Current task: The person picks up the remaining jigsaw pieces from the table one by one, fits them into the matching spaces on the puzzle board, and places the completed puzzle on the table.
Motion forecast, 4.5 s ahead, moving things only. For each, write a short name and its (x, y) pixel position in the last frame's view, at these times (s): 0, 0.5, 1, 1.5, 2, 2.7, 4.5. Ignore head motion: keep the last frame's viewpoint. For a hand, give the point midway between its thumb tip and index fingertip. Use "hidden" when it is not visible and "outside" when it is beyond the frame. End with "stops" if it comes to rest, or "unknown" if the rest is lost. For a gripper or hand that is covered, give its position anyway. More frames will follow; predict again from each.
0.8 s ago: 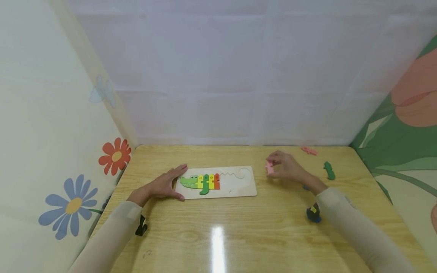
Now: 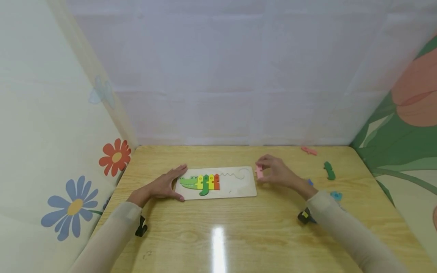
light pink puzzle piece: (259, 173) (254, 175) (248, 176) (243, 177) (237, 179) (229, 181) (222, 182)
right hand: (249, 173) (243, 175) (237, 177) (231, 178) (226, 179) (219, 181) (211, 183)

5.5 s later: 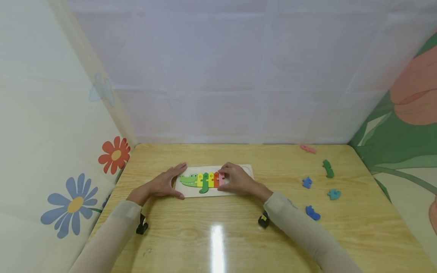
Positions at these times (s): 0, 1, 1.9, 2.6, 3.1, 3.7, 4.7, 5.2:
right hand: (210, 181) (210, 181) (211, 180) (212, 179) (214, 179) (222, 177) (244, 170) (255, 164)

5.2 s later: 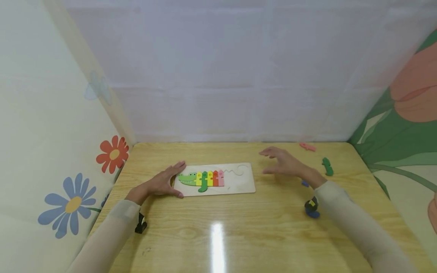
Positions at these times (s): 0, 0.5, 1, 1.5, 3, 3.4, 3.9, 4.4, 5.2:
right hand: (254, 163) (264, 160) (273, 156) (281, 153) (295, 148) stops

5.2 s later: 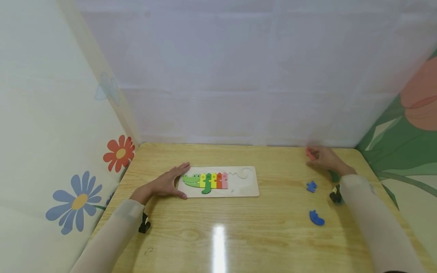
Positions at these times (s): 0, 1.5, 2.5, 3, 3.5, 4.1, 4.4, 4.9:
darker pink puzzle piece: (311, 155) (310, 157) (312, 158) (310, 158) (306, 158) (302, 158) (300, 160) (295, 162)
right hand: (300, 155) (300, 159) (302, 159) (300, 160) (297, 160) (293, 160) (290, 161) (286, 163)

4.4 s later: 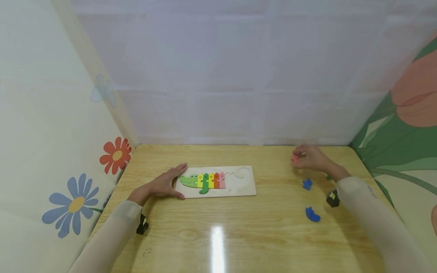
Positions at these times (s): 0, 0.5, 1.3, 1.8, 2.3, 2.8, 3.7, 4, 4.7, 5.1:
darker pink puzzle piece: (296, 159) (291, 160) (282, 164) (276, 166) (272, 169) (265, 171) (251, 175) (248, 176) (240, 177) (236, 178)
right hand: (286, 160) (282, 162) (273, 164) (268, 167) (263, 170) (256, 172) (240, 176) (237, 177) (231, 178) (226, 179)

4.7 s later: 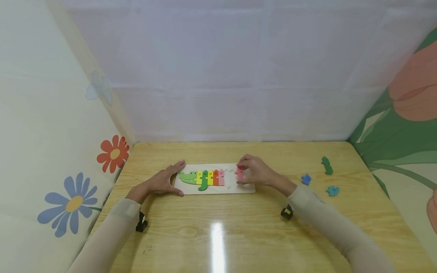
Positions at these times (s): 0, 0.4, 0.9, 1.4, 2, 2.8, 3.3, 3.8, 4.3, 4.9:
darker pink puzzle piece: (240, 174) (235, 175) (231, 175) (229, 176) stops
right hand: (230, 175) (225, 176) (221, 177) (218, 178) (217, 179) (216, 179) (216, 179) (216, 179) (217, 176) (226, 175)

